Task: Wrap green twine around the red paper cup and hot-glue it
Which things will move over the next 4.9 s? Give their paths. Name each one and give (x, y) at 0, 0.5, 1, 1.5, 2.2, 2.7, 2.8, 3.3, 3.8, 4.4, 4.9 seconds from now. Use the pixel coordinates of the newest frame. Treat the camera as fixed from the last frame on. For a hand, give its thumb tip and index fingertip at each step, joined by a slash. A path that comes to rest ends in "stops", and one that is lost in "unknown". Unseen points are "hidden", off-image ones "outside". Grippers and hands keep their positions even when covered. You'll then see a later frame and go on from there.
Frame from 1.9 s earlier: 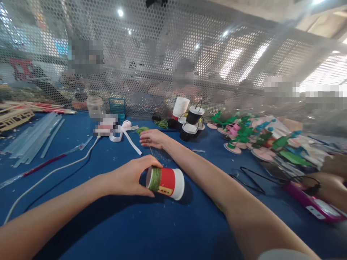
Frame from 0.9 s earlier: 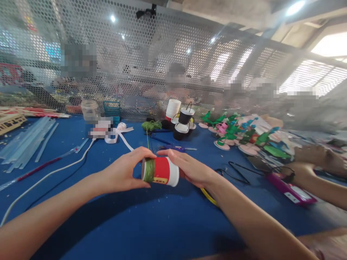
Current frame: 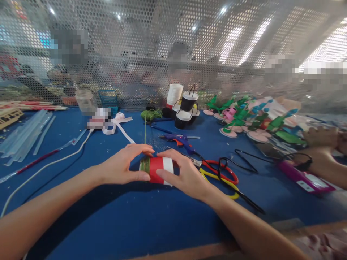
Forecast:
red and white paper cup: (157, 170) (156, 165) (154, 166) (152, 164) (151, 162) (151, 162) (151, 162) (152, 162) (152, 161) (152, 160) (152, 159)
blue hot glue gun: (178, 140) (178, 140) (177, 140) (185, 139) (179, 164) (177, 169) (178, 165) (178, 166) (179, 165) (177, 170) (175, 175)
left hand: (151, 177)/(152, 156) (148, 179)/(148, 154) (144, 180)/(147, 155) (139, 171)/(146, 153) (138, 170)/(145, 152) (140, 169)/(146, 154) (140, 169)/(146, 154) (141, 166)/(147, 154) (141, 164)/(148, 151) (141, 163)/(149, 149) (140, 164)/(149, 147)
right hand: (157, 171)/(156, 158) (158, 162)/(156, 154) (181, 146)/(183, 147) (178, 149)/(179, 152) (173, 171)/(179, 175) (174, 174)/(181, 178) (174, 174)/(181, 178) (174, 173)/(181, 178) (174, 171)/(182, 176) (174, 175)/(181, 177) (176, 177)/(178, 181)

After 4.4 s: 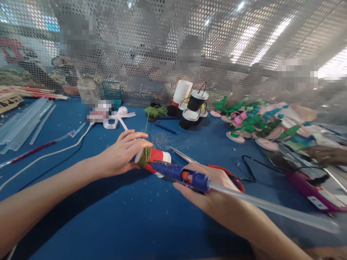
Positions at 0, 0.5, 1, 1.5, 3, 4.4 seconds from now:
blue hot glue gun: (181, 175) (178, 180) (181, 174) (184, 167) (182, 170) (186, 159)
left hand: (141, 162)/(151, 147) (140, 163)/(151, 145) (141, 164)/(151, 144) (141, 162)/(152, 143) (140, 161)/(153, 139) (141, 163)/(154, 139)
right hand: (177, 179)/(184, 182) (178, 181)/(180, 185) (177, 180)/(182, 183) (178, 174)/(186, 179) (176, 178)/(182, 182) (179, 167)/(188, 178)

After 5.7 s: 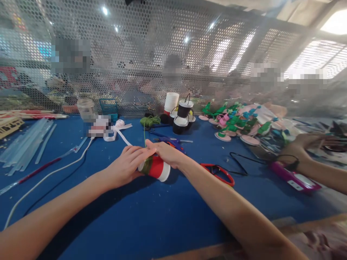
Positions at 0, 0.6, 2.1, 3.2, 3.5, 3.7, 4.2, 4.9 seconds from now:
blue hot glue gun: (172, 143) (172, 143) (172, 143) (172, 143) (172, 143) (172, 143) (172, 144) (179, 132)
left hand: (143, 169)/(156, 151) (144, 174)/(151, 144) (147, 169)/(156, 165) (151, 184)/(153, 155) (150, 184)/(149, 160) (148, 184)/(149, 160) (145, 179)/(149, 161) (144, 174)/(148, 160)
right hand: (143, 139)/(138, 154) (151, 142)/(151, 143) (147, 151)/(150, 155) (153, 177)/(150, 159) (152, 179)/(150, 161) (151, 180)/(151, 162) (174, 141)/(177, 143) (176, 143)/(178, 143)

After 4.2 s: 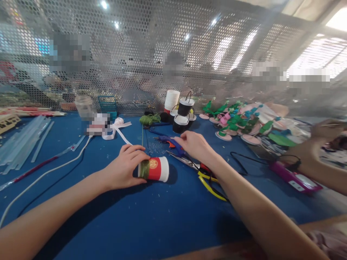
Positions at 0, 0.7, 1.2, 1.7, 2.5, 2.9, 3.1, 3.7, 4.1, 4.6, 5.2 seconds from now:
blue hot glue gun: (172, 143) (180, 131) (176, 152) (174, 157) (173, 161) (173, 163) (173, 161) (176, 154) (177, 154) stops
right hand: (174, 140)/(178, 142) (177, 142)/(178, 143) (173, 161)/(181, 168) (172, 164)/(174, 167) (174, 168)/(181, 175) (174, 169)/(182, 176) (174, 168)/(182, 176) (175, 163)/(181, 170) (176, 163)/(181, 168) (177, 166)/(183, 174) (177, 166)/(184, 172)

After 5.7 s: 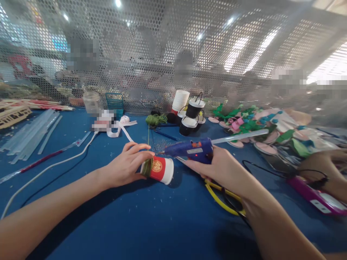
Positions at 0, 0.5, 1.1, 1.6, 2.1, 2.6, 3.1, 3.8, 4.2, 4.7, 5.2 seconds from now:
blue hot glue gun: (190, 149) (178, 137) (179, 142) stops
left hand: (145, 173)/(153, 157) (147, 178)/(153, 160) (149, 180)/(153, 166) (148, 174)/(155, 159) (147, 177)/(150, 160) (146, 173)/(152, 162) (148, 181)/(150, 160) (148, 179)/(153, 164) (150, 176)/(154, 166) (144, 171)/(153, 167) (148, 175)/(152, 167)
right hand: (186, 160)/(194, 164) (177, 140)/(182, 147) (147, 143)/(144, 159) (150, 145)/(152, 153) (147, 150)/(152, 151) (150, 150)/(151, 153) (157, 142)/(159, 147) (153, 149)/(156, 154) (152, 153)/(156, 157) (151, 155)/(153, 161) (151, 156)/(154, 161)

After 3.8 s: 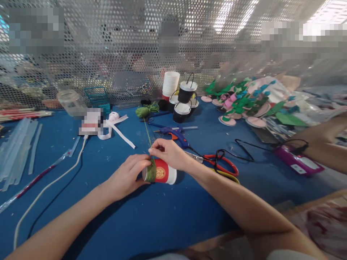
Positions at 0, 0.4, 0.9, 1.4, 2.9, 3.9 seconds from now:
red and white paper cup: (160, 171) (160, 172) (160, 174) (159, 174) (156, 163) (155, 165)
left hand: (149, 178)/(151, 165) (150, 176)/(153, 166) (144, 173)/(152, 169) (148, 177)/(151, 168) (146, 171)/(150, 161) (148, 176)/(150, 156)
right hand: (149, 150)/(153, 153) (148, 153)/(153, 157) (148, 155)/(151, 160) (148, 156)/(152, 160) (154, 164)/(148, 154) (153, 175)/(150, 157)

